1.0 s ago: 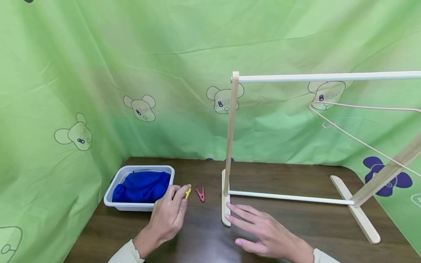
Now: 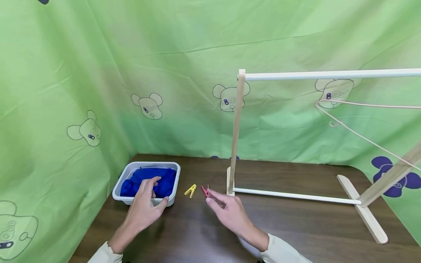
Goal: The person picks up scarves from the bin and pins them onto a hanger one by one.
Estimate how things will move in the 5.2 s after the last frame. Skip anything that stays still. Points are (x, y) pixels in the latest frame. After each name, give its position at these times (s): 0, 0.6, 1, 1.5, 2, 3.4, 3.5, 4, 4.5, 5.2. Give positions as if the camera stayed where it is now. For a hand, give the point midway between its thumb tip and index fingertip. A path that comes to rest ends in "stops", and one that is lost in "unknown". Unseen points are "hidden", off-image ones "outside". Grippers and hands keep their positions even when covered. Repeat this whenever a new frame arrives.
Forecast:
blue scarf: (150, 181) (150, 181) (150, 181) (150, 181) (150, 181) (150, 181) (150, 181) (150, 181) (159, 178) (159, 178)
left hand: (176, 188) (159, 187) (155, 188) (153, 188) (151, 187) (153, 174) (156, 174) (160, 175) (160, 176) (153, 182)
right hand: (217, 195) (201, 187) (193, 184) (188, 181) (184, 179) stops

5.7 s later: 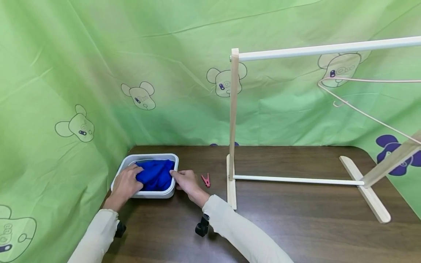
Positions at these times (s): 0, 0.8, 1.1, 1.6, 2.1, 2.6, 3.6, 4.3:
blue scarf: (154, 175) (153, 175) (152, 175) (149, 176) (144, 174) (141, 174) (135, 170) (126, 167)
left hand: (151, 176) (150, 175) (148, 173) (143, 173) (139, 166) (136, 161) (120, 150) (104, 141)

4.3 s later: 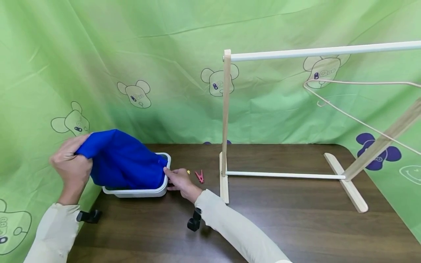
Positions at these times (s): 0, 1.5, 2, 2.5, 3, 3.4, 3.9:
blue scarf: (124, 161) (113, 155) (111, 153) (109, 149) (108, 145) (104, 144) (101, 143)
left hand: (101, 136) (80, 119) (73, 113) (74, 106) (70, 97) (63, 93) (58, 88)

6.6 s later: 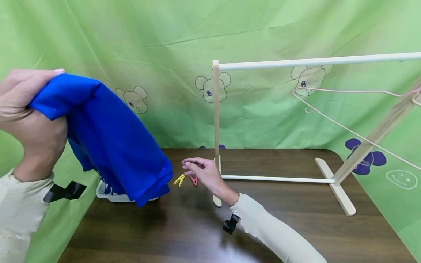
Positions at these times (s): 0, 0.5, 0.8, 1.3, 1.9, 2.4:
blue scarf: (111, 139) (118, 137) (124, 136) (131, 134) (140, 132) (164, 141)
left hand: (66, 71) (75, 68) (79, 68) (86, 65) (106, 60) (142, 76)
right hand: (195, 163) (207, 152) (218, 147) (236, 143) (247, 146) (252, 148)

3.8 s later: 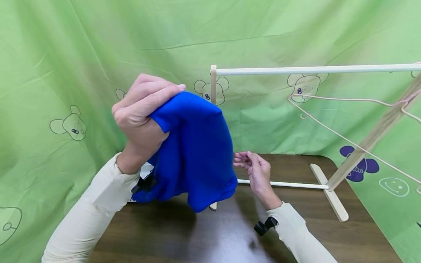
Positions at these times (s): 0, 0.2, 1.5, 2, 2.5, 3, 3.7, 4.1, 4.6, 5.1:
blue scarf: (192, 150) (197, 152) (224, 172) (231, 176) (238, 180) (246, 184) (254, 191) (257, 193) (259, 194) (257, 197)
left hand: (189, 90) (195, 92) (224, 108) (237, 116) (247, 120) (256, 124) (269, 131) (274, 134) (279, 136) (278, 141)
right hand: (255, 152) (258, 152) (275, 154) (284, 153) (295, 149) (310, 145) (344, 133) (361, 128) (387, 123) (411, 119)

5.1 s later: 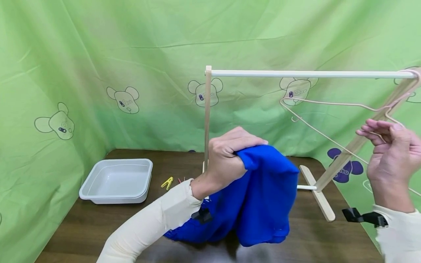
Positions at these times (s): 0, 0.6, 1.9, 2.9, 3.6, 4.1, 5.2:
pink wire hanger: (365, 133) (365, 133) (365, 135) (353, 136) (349, 134) (351, 133) (346, 134)
left hand: (271, 142) (268, 144) (269, 145) (277, 148) (274, 150) (271, 151) (271, 150)
right hand: (394, 123) (418, 114) (405, 109) (383, 110) (375, 106) stops

